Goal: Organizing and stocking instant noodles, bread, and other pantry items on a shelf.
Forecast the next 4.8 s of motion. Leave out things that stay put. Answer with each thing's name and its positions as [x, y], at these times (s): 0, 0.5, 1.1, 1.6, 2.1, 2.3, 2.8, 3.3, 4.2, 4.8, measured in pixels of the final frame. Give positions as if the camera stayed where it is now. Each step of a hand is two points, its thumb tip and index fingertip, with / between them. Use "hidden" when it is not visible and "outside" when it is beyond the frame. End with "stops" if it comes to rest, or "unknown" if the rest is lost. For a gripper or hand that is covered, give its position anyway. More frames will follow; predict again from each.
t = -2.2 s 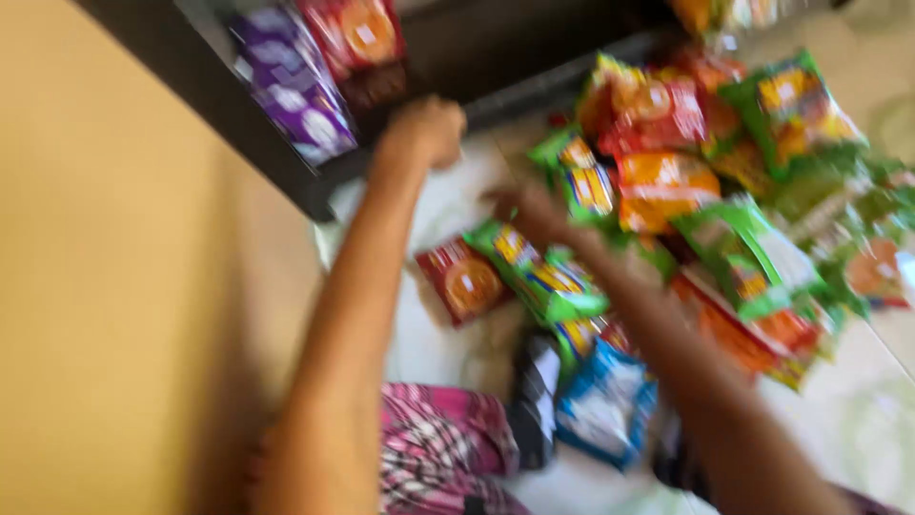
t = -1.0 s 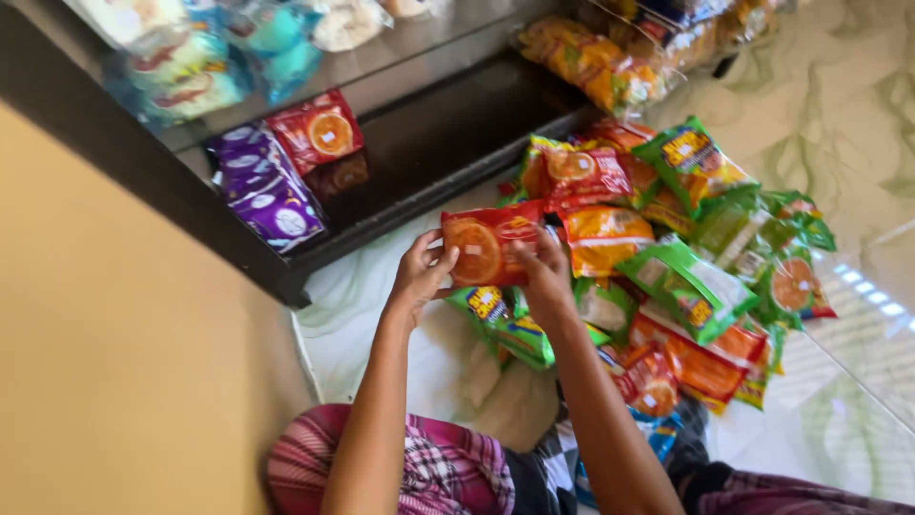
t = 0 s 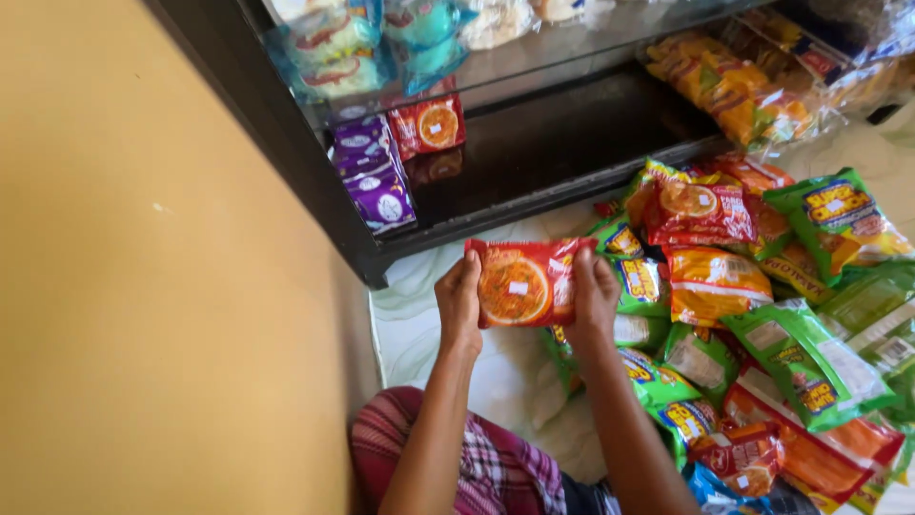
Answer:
red instant noodle packet: [529, 283] [522, 249] [499, 211] [473, 199] [452, 178] [443, 171] [433, 159] stops
left hand: [473, 255]/[479, 280] [463, 227]/[477, 233] [442, 201]/[450, 227] [431, 191]/[433, 205] [430, 192]/[414, 186] [434, 195]/[423, 186] [439, 178]/[413, 159] [442, 179]/[416, 155] [460, 223]/[440, 186] [514, 298]/[506, 262]
right hand: [586, 251]/[574, 260] [583, 237]/[577, 228] [553, 193]/[551, 194] [517, 202]/[515, 191] [486, 195]/[486, 178] [473, 184]/[474, 170] [460, 170]/[457, 151] [451, 172]/[450, 147] [483, 210]/[490, 172] [547, 262]/[543, 236]

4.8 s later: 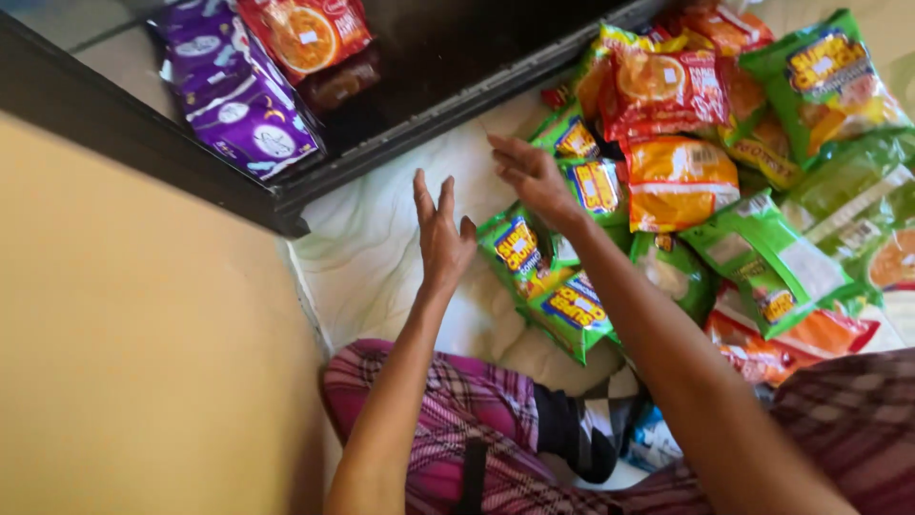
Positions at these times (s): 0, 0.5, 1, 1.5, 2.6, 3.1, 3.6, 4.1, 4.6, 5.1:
blue Bear Brand milk pouch: [652, 439] [652, 439] [652, 439] [652, 439] [715, 464] [591, 258] [528, 246] [520, 273] [528, 270] [481, 241]
left hand: [466, 219]/[451, 177] [507, 278]/[493, 238] [637, 372]/[668, 355] [600, 354]/[620, 333] [703, 460]/[699, 449] [553, 241]/[551, 242] [507, 217]/[503, 205] [492, 236]/[493, 237] [519, 268]/[512, 259] [466, 256]/[470, 240]
right hand: [500, 170]/[493, 136] [566, 215]/[556, 198] [604, 231]/[598, 213] [696, 187]/[692, 189] [683, 198]/[680, 190] [680, 176]/[609, 178] [563, 202]/[554, 216] [540, 218]/[536, 228] [567, 212]/[551, 220] [509, 262]/[515, 227]

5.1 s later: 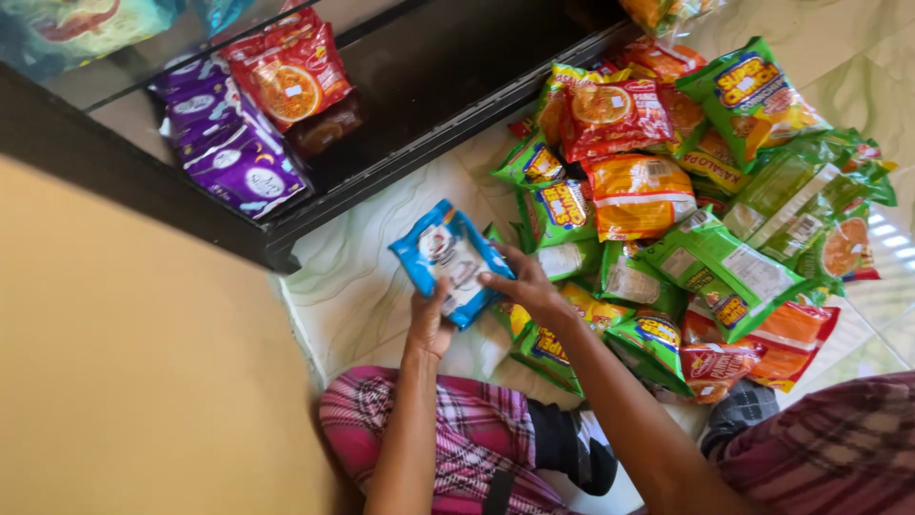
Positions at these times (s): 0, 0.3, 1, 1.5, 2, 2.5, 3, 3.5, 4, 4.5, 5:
blue Bear Brand milk pouch: [452, 262] [449, 260] [445, 266] [452, 271] [452, 276] [442, 275] [443, 294] [451, 290] [441, 268] [446, 274] [473, 265]
left hand: [439, 278]/[444, 264] [460, 284]/[454, 262] [398, 271]/[387, 258] [417, 266]/[413, 246] [420, 266]/[417, 252] [410, 264]/[406, 254] [394, 266]/[391, 262] [408, 265]/[389, 254] [439, 272]/[392, 245] [435, 278]/[438, 280] [465, 291]/[460, 274]
right hand: [480, 280]/[485, 248] [502, 264]/[492, 248] [498, 268]/[494, 260] [475, 267]/[483, 259] [475, 271]/[475, 255] [462, 300]/[461, 270] [467, 291]/[473, 283] [464, 291]/[470, 252] [461, 281]/[460, 252] [459, 284]/[458, 264] [485, 281]/[472, 265]

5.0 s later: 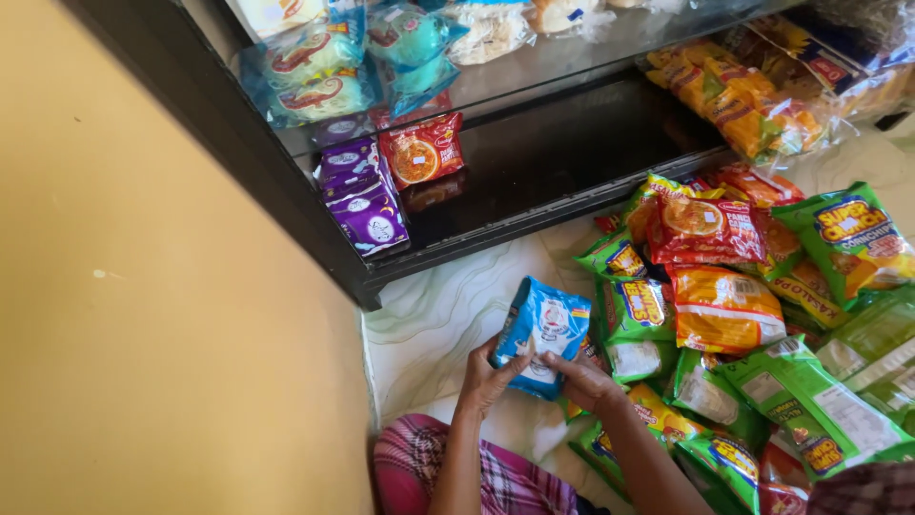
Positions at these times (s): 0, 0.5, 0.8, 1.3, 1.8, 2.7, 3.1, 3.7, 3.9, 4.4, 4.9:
blue Bear Brand milk pouch: [542, 336] [533, 347] [519, 353] [518, 355] [497, 316] [451, 107] [430, 5] outside outside outside [368, 7]
clear teal bag of blue-green buns: [412, 54] [412, 54] [412, 54] [412, 54] [412, 54] [412, 54] [412, 54] [412, 54] [388, 107] [383, 101] [382, 96]
left hand: [530, 359]/[526, 342] [521, 350]/[518, 346] [507, 350]/[505, 347] [504, 357]/[488, 340] [470, 331]/[451, 302] [374, 154]/[331, 102] [420, 168]/[329, 72] [425, 166]/[406, 55] [417, 162]/[410, 67] [412, 156]/[405, 68] [413, 159]/[402, 67]
right hand: [546, 354]/[534, 338] [537, 359]/[529, 343] [530, 357]/[523, 348] [527, 363]/[524, 356] [515, 336]/[512, 301] [469, 148]/[473, 125] [449, 39]/[452, 16] outside outside outside [392, 47]/outside

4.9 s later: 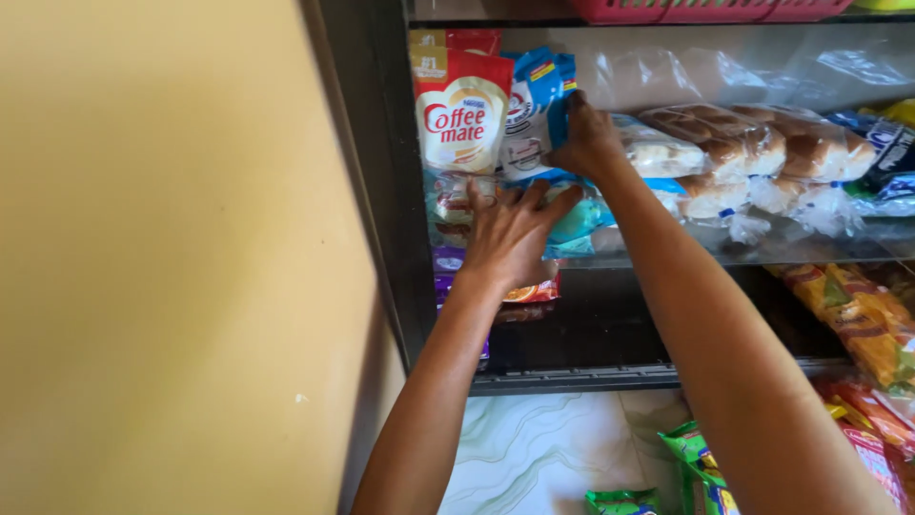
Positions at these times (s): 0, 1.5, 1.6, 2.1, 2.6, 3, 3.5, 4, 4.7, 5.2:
blue Bear Brand milk pouch: [535, 117] [543, 135] stops
clear teal bag of blue-green buns: [575, 219] [555, 238] [553, 241] [564, 243] [573, 257] [582, 253] [611, 253] [611, 253] [611, 253] [602, 248]
clear teal bag of pale green buns: [453, 210] [461, 221] [459, 220] [467, 227] [468, 234] [471, 233] [469, 240] [469, 240] [469, 240] [467, 226]
left hand: [554, 263]/[576, 187] [498, 262]/[492, 181] [491, 228]/[483, 188] [509, 275]/[517, 195] [497, 290]/[502, 179] [497, 269]/[512, 200] [553, 312]/[562, 188] [573, 294]/[621, 202] [550, 302]/[567, 179] [482, 244]/[506, 212]
right hand: [543, 153]/[569, 104] [534, 278]/[539, 209] [546, 286]/[537, 211] [568, 233]/[575, 202] [549, 301]/[575, 198] [567, 286]/[585, 215] [579, 284]/[637, 204] [628, 228]/[646, 136] [629, 236]/[642, 193] [599, 271]/[585, 220]

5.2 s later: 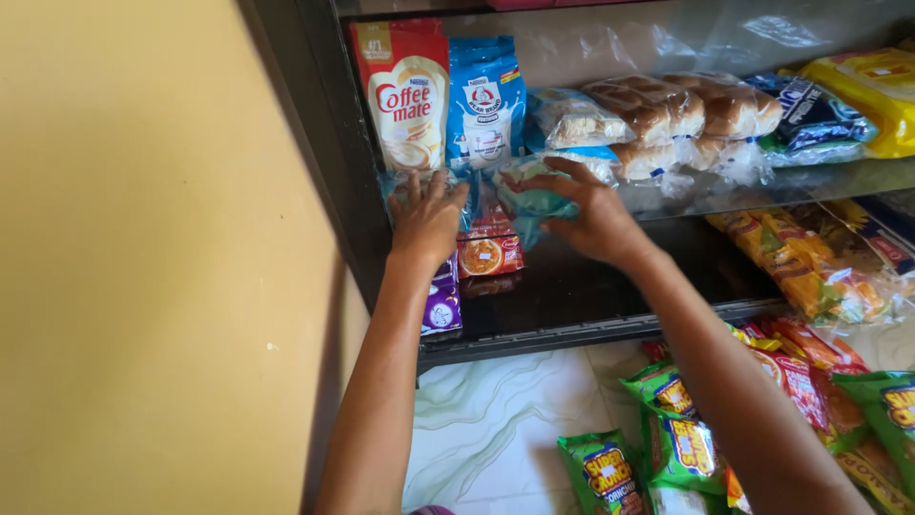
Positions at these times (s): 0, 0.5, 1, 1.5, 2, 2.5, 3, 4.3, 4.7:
clear teal bag of blue-green buns: [535, 199] [550, 209] [561, 210] [559, 190] [544, 209] [527, 204] [536, 199] [417, 151] [420, 156]
left hand: [443, 218]/[463, 187] [482, 254]/[481, 179] [460, 241]/[469, 168] [478, 268]/[480, 178] [453, 198]/[454, 166] [441, 231]/[458, 207] [459, 211]/[467, 177] [475, 218]/[451, 164] [467, 217]/[440, 156]
right hand: [546, 229]/[527, 183] [590, 240]/[563, 199] [606, 237]/[584, 197] [619, 215]/[595, 170] [549, 238]/[562, 195] [552, 243]/[533, 182] [564, 240]/[549, 169] [464, 132]/[462, 118] [522, 133]/[518, 121]

